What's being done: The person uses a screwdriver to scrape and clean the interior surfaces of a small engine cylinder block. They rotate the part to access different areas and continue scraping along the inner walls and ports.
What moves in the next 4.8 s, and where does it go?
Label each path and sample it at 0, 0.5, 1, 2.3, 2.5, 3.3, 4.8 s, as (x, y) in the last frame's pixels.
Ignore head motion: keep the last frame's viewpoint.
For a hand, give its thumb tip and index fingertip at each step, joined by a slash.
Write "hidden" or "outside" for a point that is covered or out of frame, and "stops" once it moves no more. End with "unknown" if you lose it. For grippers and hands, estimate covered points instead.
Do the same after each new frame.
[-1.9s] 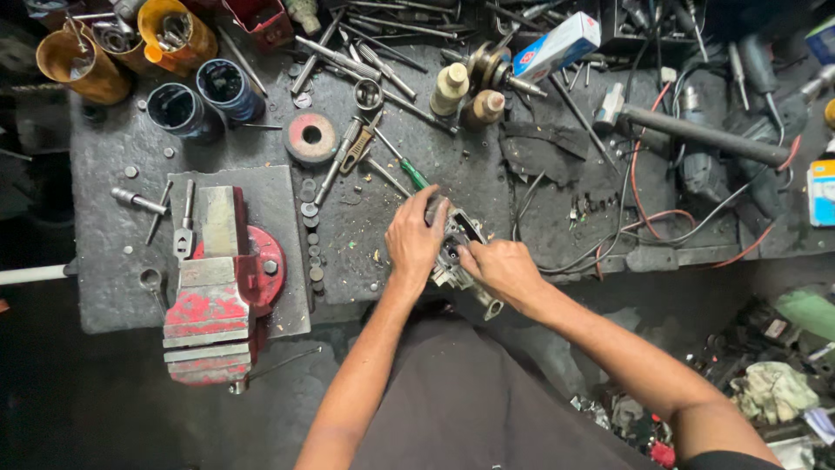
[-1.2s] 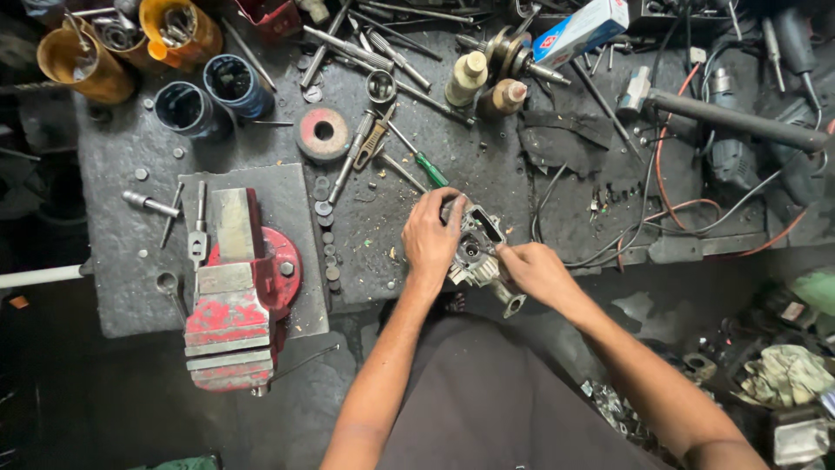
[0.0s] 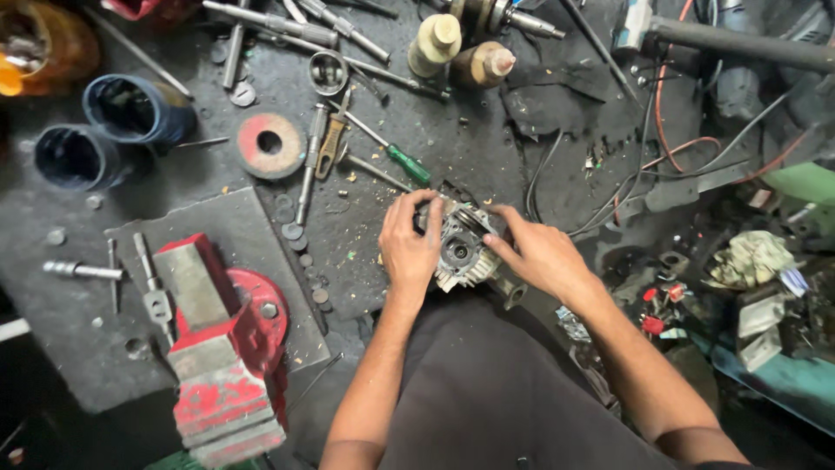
small metal engine cylinder head with intake pipe: (462, 245) (459, 247) (477, 252) (430, 221) (490, 211) (533, 206) (530, 225)
green-handled screwdriver: (384, 145) (384, 145) (384, 145) (384, 145) (384, 145) (384, 145) (365, 141)
left hand: (438, 200)/(429, 195) (436, 200)/(426, 190) (450, 207)/(439, 202) (446, 256)/(428, 246) (493, 252)/(462, 221) (542, 248)/(485, 214) (406, 161)/(375, 179)
right hand: (487, 242)/(493, 210) (493, 274)/(497, 271) (519, 273)/(535, 273) (621, 189)/(621, 165) (654, 153)/(672, 127) (651, 112)/(658, 93) (623, 187)/(615, 180)

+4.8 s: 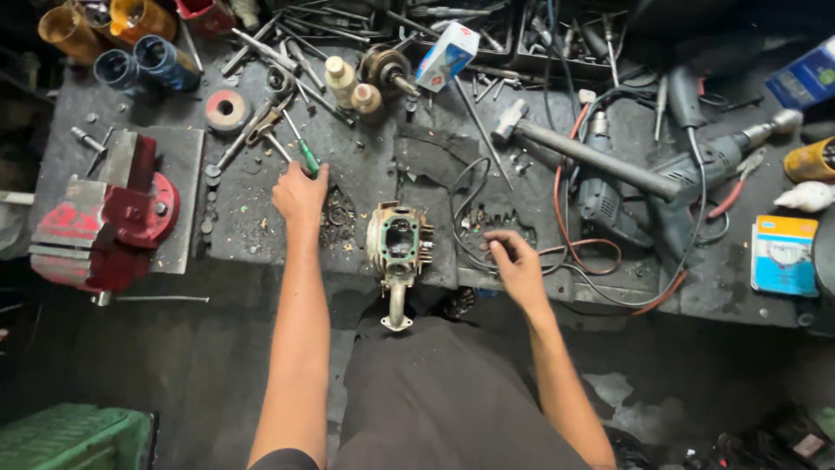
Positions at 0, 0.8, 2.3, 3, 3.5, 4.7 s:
small metal engine cylinder head with intake pipe: (399, 245) (398, 234) (409, 265) stops
green-handled screwdriver: (301, 144) (469, 224) (383, 199) (395, 173) (390, 177) (392, 231)
left hand: (325, 167)/(304, 174) (378, 242)/(370, 208) (399, 283)/(373, 200) (396, 282)/(371, 198) (395, 281)/(369, 199) (392, 287)/(373, 207)
right hand: (493, 245)/(488, 237) (495, 224)/(470, 229) (397, 252)/(408, 256) (397, 248)/(405, 246) (394, 250)/(403, 247) (397, 284)/(400, 288)

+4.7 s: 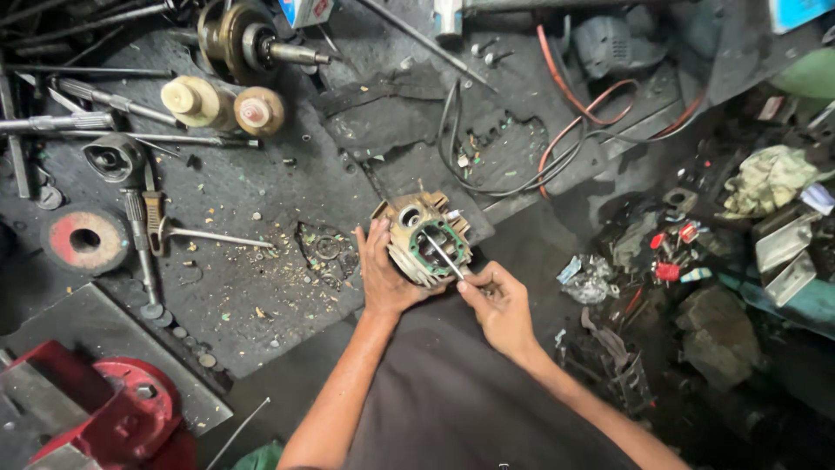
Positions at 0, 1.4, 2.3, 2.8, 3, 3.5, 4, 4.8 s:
small metal engine cylinder head with intake pipe: (428, 239) (432, 241) (431, 264) (419, 217) stops
green-handled screwdriver: (461, 277) (470, 265) (570, 244) (515, 230) (477, 263) (454, 255) stops
left hand: (452, 284)/(386, 234) (457, 278)/(389, 227) (433, 274)/(382, 208) (444, 267)/(388, 206) (449, 256)/(379, 202) stops
right hand: (463, 286)/(470, 288) (477, 279)/(481, 275) (569, 259)/(570, 250) (523, 250)/(526, 228) (484, 274)/(485, 258) (457, 269)/(458, 259) (460, 268)/(463, 266) (452, 271)/(453, 260)

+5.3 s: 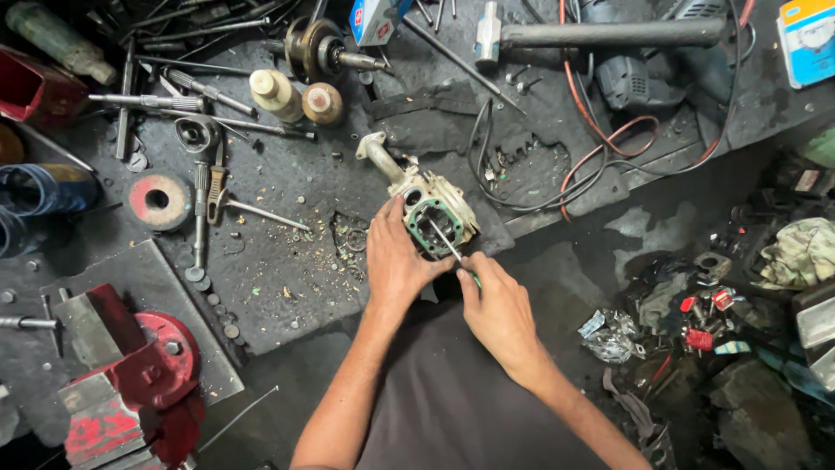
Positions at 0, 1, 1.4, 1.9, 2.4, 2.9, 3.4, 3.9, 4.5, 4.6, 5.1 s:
green-handled screwdriver: (459, 258) (458, 251) (459, 245) (458, 243) (460, 254) (456, 245) (453, 242) (452, 240) (447, 239) (448, 238) (454, 244)
right hand: (460, 272)/(467, 267) (459, 268)/(462, 262) (462, 266)/(463, 256) (464, 268)/(459, 248) (465, 272)/(465, 261) (458, 264)/(459, 252) (455, 262)/(457, 249) (456, 263)/(458, 248) (450, 264)/(450, 238) (449, 257)/(448, 233) (456, 267)/(455, 246)

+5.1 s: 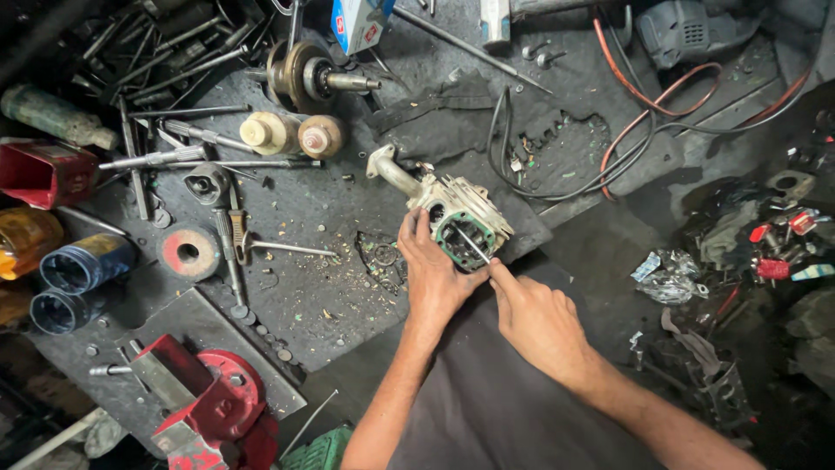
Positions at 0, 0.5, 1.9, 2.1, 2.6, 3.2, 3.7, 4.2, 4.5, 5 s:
small metal engine cylinder head with intake pipe: (461, 223) (460, 221) (466, 207) (465, 211) (464, 204) (461, 197) stops
green-handled screwdriver: (491, 262) (488, 260) (583, 239) (581, 234) (573, 244) (576, 246) (587, 248) (591, 242) (573, 245) (576, 244)
left hand: (494, 264)/(420, 211) (493, 261)/(419, 211) (457, 219)/(437, 202) (454, 219)/(437, 199) (443, 204)/(437, 193) (443, 189)/(439, 184) (453, 190)/(443, 160) (455, 194)/(444, 160) (455, 188)/(444, 158) (458, 197)/(446, 155)
right hand: (495, 289)/(492, 263) (496, 288)/(491, 257) (589, 257)/(590, 235) (589, 252)/(590, 229) (577, 259)/(580, 238) (580, 263)/(584, 241) (591, 264)/(596, 240) (594, 258)/(600, 233) (577, 262)/(582, 238) (579, 260)/(583, 236)

